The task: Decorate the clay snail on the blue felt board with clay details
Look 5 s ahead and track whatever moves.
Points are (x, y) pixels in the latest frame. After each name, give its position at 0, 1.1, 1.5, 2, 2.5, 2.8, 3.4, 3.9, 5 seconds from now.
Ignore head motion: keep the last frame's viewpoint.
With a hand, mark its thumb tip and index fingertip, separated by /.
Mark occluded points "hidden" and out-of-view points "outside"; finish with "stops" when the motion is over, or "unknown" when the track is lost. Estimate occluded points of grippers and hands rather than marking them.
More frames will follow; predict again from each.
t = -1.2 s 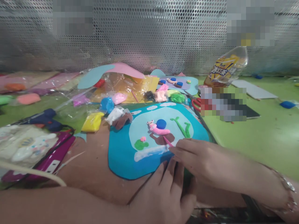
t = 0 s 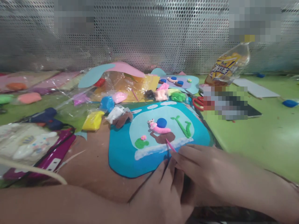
pink clay sculpting tool: (171, 147) (178, 135) (177, 139) (177, 140) (177, 140) (176, 141) (176, 140) stops
left hand: (187, 194)/(195, 175) (197, 215)/(190, 171) (190, 199)/(190, 172) (193, 206)/(190, 173) (194, 211)/(189, 173) (188, 202)/(189, 173) (196, 216)/(190, 173) (194, 211)/(190, 173) (195, 211)/(190, 172)
right hand: (185, 171)/(181, 170) (175, 137)/(171, 142) (173, 139)/(170, 143) (174, 140)/(169, 144) (176, 141)/(167, 145) (176, 142)/(168, 145) (174, 139)/(169, 143) stops

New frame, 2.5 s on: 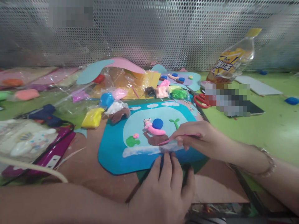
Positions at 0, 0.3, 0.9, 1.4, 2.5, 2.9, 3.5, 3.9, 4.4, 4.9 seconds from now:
left hand: (196, 207)/(191, 170) (190, 199)/(191, 170) (198, 212)/(191, 170) (195, 207)/(192, 170) (197, 207)/(191, 169) (197, 211)/(191, 170) (191, 195)/(191, 170) (199, 208)/(191, 169) (197, 208)/(192, 170) (197, 211)/(192, 170)

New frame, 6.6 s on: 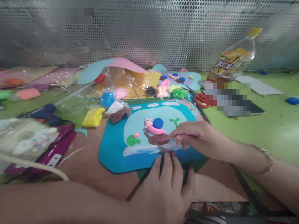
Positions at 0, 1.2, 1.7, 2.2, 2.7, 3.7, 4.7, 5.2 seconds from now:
left hand: (198, 209)/(191, 169) (197, 209)/(191, 169) (196, 206)/(192, 170) (194, 203)/(191, 170) (193, 200)/(191, 170) (189, 190)/(191, 169) (196, 204)/(191, 169) (197, 206)/(192, 169)

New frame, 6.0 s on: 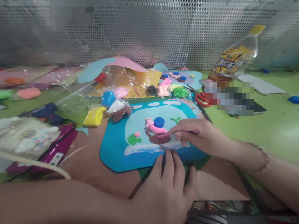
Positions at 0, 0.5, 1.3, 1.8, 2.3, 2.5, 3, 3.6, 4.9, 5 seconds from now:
pink clay sculpting tool: (177, 133) (177, 132) (176, 132) (181, 134) (181, 140) (177, 140) (173, 138) (173, 138) (171, 141) (171, 141)
left hand: (198, 205)/(193, 168) (197, 201)/(193, 167) (191, 192)/(193, 168) (199, 205)/(192, 169) (196, 207)/(203, 169) (198, 211)/(202, 168) (195, 205)/(201, 169) (198, 212)/(201, 170) (190, 192)/(200, 173) (189, 191)/(200, 173)
right hand: (176, 134)/(167, 136) (176, 132)/(167, 135) (175, 133)/(167, 135) (185, 135)/(178, 138) (184, 143)/(178, 145) (182, 147)/(180, 151) (181, 147)/(174, 149) (180, 146)/(175, 150) (181, 160)/(179, 160) (182, 160)/(178, 160)

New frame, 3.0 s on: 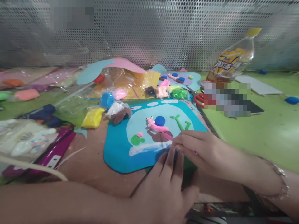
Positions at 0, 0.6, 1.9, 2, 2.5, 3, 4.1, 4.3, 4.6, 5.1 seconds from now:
pink clay sculpting tool: (172, 139) (172, 139) (170, 142) (170, 142) (171, 143) (171, 145) (172, 140) (172, 139) (171, 139) (172, 142)
left hand: (194, 207)/(200, 171) (197, 214)/(200, 171) (189, 193)/(199, 174) (188, 193)/(198, 174) (190, 196)/(200, 176) (190, 195)/(199, 175) (189, 193)/(201, 178) (189, 194)/(201, 178) (189, 194)/(201, 178) (187, 192)/(200, 179)
right hand: (179, 148)/(173, 150) (179, 147)/(174, 151) (180, 161)/(178, 161) (180, 162)/(177, 161) (181, 163)/(178, 163) (182, 167)/(179, 166) (182, 155)/(183, 160) (182, 152)/(183, 158) (183, 149)/(179, 155) (183, 156)/(180, 160)

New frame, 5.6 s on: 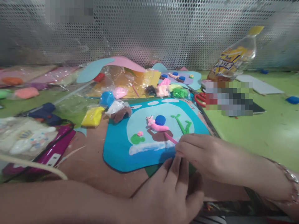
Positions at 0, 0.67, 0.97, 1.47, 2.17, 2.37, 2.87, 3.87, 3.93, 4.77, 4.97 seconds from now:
right hand: (182, 154)/(183, 160) (182, 156)/(181, 159) (182, 161)/(181, 161) (184, 167)/(182, 167) (185, 151)/(185, 158) (185, 151)/(183, 157) (183, 154)/(179, 157) (187, 164)/(186, 167) (188, 160)/(188, 166) (186, 149)/(180, 153) (185, 154)/(181, 156)

